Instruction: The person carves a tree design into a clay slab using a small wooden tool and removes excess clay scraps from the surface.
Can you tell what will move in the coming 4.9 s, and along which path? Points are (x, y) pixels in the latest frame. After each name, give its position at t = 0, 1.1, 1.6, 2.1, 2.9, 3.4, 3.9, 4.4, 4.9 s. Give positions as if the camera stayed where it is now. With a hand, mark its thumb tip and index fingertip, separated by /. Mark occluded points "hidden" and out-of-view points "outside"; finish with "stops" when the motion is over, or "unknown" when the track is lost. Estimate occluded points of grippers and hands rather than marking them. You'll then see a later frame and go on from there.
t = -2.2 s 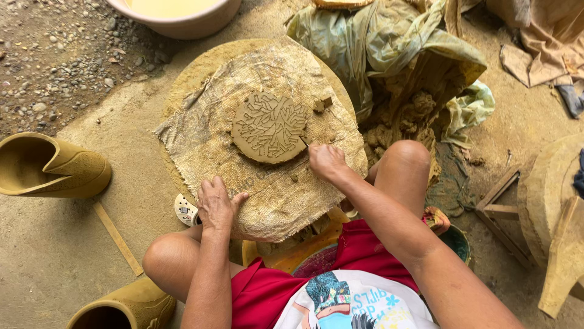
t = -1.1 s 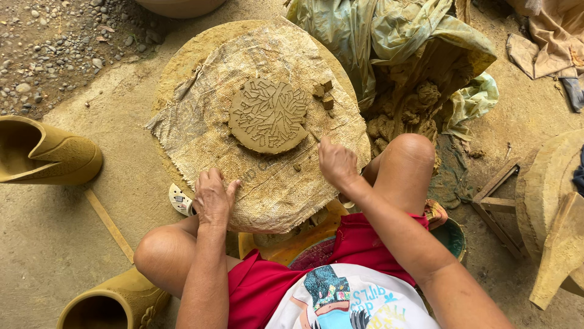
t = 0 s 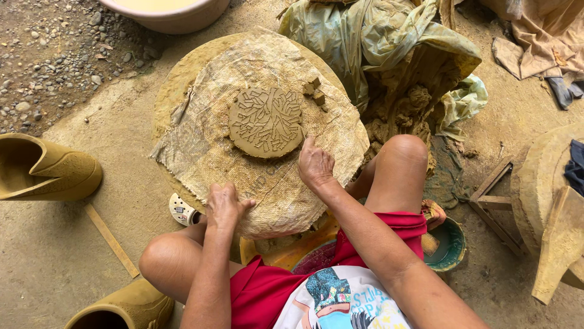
small carving knife: (305, 135) (300, 124) hidden hidden (308, 144) (323, 142) (332, 138) (332, 123) (325, 126)
small clay scrap: hidden hidden hidden hidden hidden (318, 131) (323, 136) (323, 125) (279, 83)
left hand: (253, 203)/(233, 194) (261, 206)/(246, 204) (261, 207)/(245, 198) (262, 211)/(243, 199) (246, 206)/(231, 197) (239, 197)/(227, 193) (236, 180)/(221, 172) (248, 187)/(226, 180) (275, 194)/(267, 176)
right hand: (310, 148)/(306, 153) (309, 133)/(304, 138) (310, 138)/(307, 145) (308, 150)/(304, 155) (311, 154)/(311, 161) (326, 147)/(324, 152) (338, 146)/(334, 133) (336, 129)/(337, 137) (286, 184)/(285, 188)

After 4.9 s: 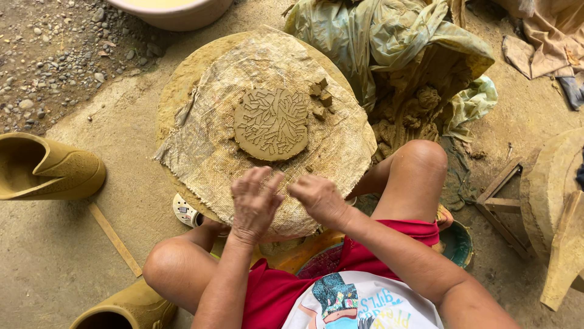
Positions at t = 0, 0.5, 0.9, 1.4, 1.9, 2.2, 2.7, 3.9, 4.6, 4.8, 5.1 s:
small carving knife: (336, 124) (329, 127) (333, 119) (328, 105) (311, 101) (306, 97) (303, 97) (311, 104) (336, 114) (333, 128) (329, 125)
woven sack cloth: (266, 133) (269, 131) (272, 131) (276, 127) (276, 132) stops
left hand: (284, 194)/(277, 175) (254, 190)/(229, 168) (238, 180)/(231, 180) (235, 178)/(234, 173) (255, 193)/(234, 167) (256, 195)/(236, 170) (257, 196)/(236, 170) (271, 200)/(239, 168) (258, 198)/(230, 166) (261, 191)/(234, 163) (308, 191)/(303, 177)
right hand: (297, 185)/(295, 188) (338, 132)/(334, 139) (338, 123)/(339, 131) (334, 112)/(335, 118) (321, 106)/(321, 115) (315, 103)/(316, 111) (316, 102)/(315, 112) (325, 109)/(322, 115) (346, 121)/(339, 118) (343, 130)/(336, 132) (314, 183)/(311, 179)

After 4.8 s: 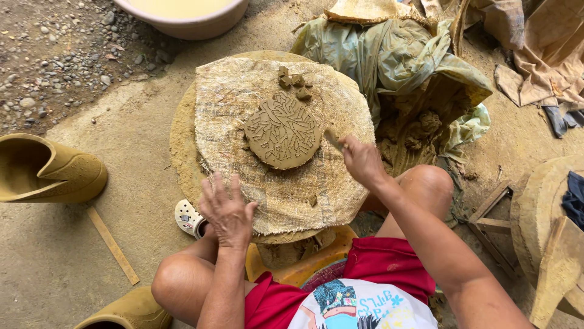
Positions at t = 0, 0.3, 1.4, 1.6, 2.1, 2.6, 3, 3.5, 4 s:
small carving knife: (336, 143) (332, 139) (320, 129) (317, 127) (312, 122) (310, 125) (315, 129) (343, 140) hidden
woven sack cloth: (283, 143) (283, 143) (283, 143) (279, 143) (272, 138) stops
left hand: (262, 202)/(237, 174) (311, 205)/(306, 191) (250, 193)/(228, 177) (231, 186)/(210, 173) (240, 187)/(220, 175) (240, 187)/(220, 175) (235, 186)/(216, 174) (234, 186)/(212, 172) (289, 200)/(293, 191)
right hand: (346, 145)/(339, 147) (318, 198)/(315, 194) (325, 137)/(325, 129) (322, 134)/(322, 128) (316, 128)/(317, 131) (321, 131)/(317, 137) (323, 142)/(320, 132) (348, 144)/(344, 142) (312, 193)/(310, 188)

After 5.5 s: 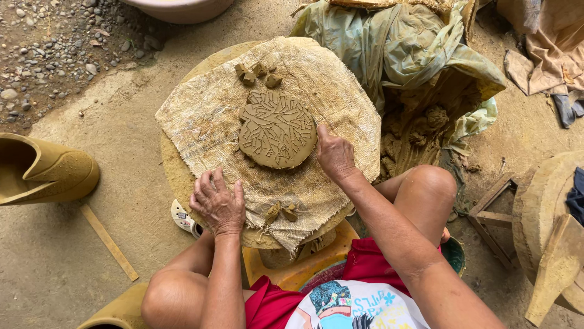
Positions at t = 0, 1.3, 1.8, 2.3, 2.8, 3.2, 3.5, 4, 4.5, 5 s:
small carving knife: (318, 125) (318, 125) (318, 127) (315, 128) (321, 141) (329, 138) (337, 135) (312, 110) (315, 114) (326, 124)
clay slab with carved tree design: (277, 130) (277, 130) (277, 130) (277, 130) (277, 130) (277, 130) (280, 129) (265, 129) stops
woven sack cloth: (272, 140) (272, 140) (272, 140) (272, 140) (272, 140) (272, 140) (278, 138) (257, 132) stops
left hand: (240, 181)/(219, 167) (240, 182)/(218, 168) (240, 181)/(218, 167) (238, 182)/(218, 168) (238, 180)/(218, 166) (305, 200)/(299, 190) (241, 182)/(232, 173) (273, 184)/(230, 154) stops
right hand: (326, 134)/(323, 137) (324, 131)/(321, 148) (327, 137)/(325, 125) (328, 136)/(321, 129) (334, 156)/(329, 157) (322, 195)/(317, 195) (345, 142)/(344, 146) (323, 103)/(324, 120) (327, 118)/(324, 128) (334, 133)/(330, 129)

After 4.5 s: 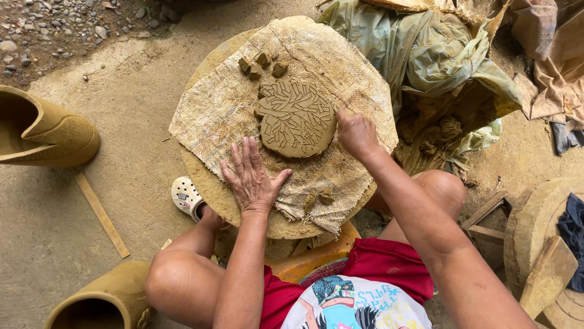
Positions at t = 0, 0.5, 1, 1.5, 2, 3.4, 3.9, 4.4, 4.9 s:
small carving knife: (336, 111) (347, 122) (332, 113) (333, 122) (358, 142) (332, 116) (327, 108) (319, 104) (348, 119)
small clay scrap: hidden hidden (338, 109) (340, 116) (363, 131) (373, 113) stops
left hand: (292, 173)/(250, 139) (292, 174)/(251, 139) (293, 172)/(252, 140) (294, 174)/(252, 142) (293, 174)/(251, 143) (287, 172)/(249, 146) (291, 174)/(256, 146) (293, 174)/(255, 150) (294, 172)/(259, 151)
right hand: (347, 117)/(343, 127) (353, 132)/(350, 128) (333, 125)/(333, 117) (341, 133)/(335, 135) (362, 145)/(357, 142) (336, 124)/(336, 113) (329, 119)/(327, 123) (325, 114)/(322, 120) (353, 125)/(347, 123)

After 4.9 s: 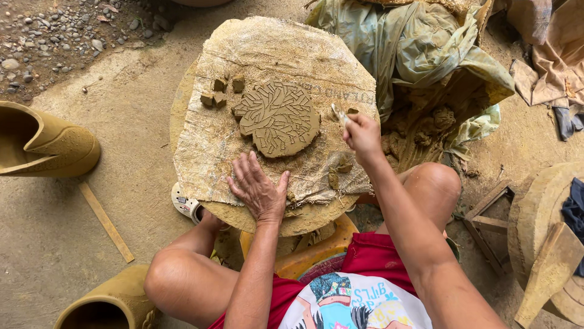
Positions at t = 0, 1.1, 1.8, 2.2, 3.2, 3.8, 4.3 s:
small carving knife: (341, 117) (320, 121) (317, 114) (314, 113) hidden (361, 134) (316, 131)
left hand: (290, 173)/(252, 154) (277, 181)/(250, 156) (281, 177)/(259, 157) (281, 177)/(259, 157) (317, 196)/(309, 180) (279, 195)/(262, 178) (296, 197)/(273, 176)
right hand: (346, 123)/(340, 121) (324, 131)/(324, 119) (324, 127)/(321, 132) (322, 126)/(315, 124) (318, 194)/(317, 190) (367, 143)/(362, 145) (318, 144)/(322, 130)

